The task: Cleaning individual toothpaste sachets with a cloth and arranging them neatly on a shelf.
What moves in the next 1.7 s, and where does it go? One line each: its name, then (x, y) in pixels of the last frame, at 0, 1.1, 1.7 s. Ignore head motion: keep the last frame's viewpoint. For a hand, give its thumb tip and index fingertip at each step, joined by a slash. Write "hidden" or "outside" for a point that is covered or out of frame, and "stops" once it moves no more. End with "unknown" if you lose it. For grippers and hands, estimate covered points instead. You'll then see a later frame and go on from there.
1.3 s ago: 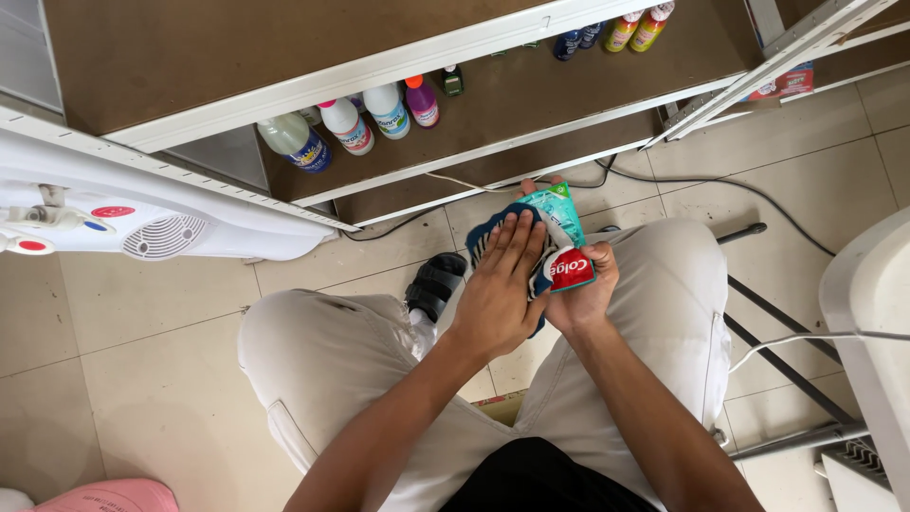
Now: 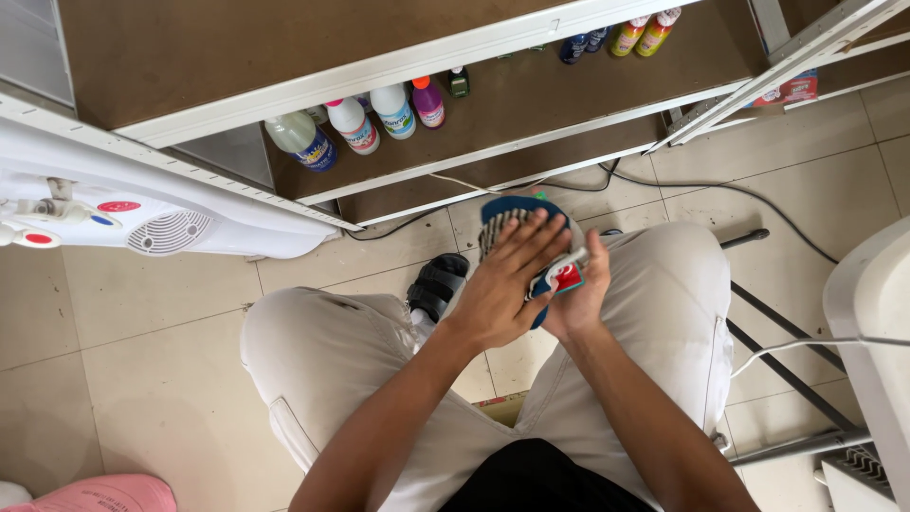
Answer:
blue and white striped cloth: (522, 249) (512, 240) (502, 234)
left hand: (558, 290)/(570, 235) (533, 303)/(556, 252) (533, 289)/(547, 240)
right hand: (600, 231)/(539, 228) (632, 209)/(537, 212) (631, 228)/(544, 223)

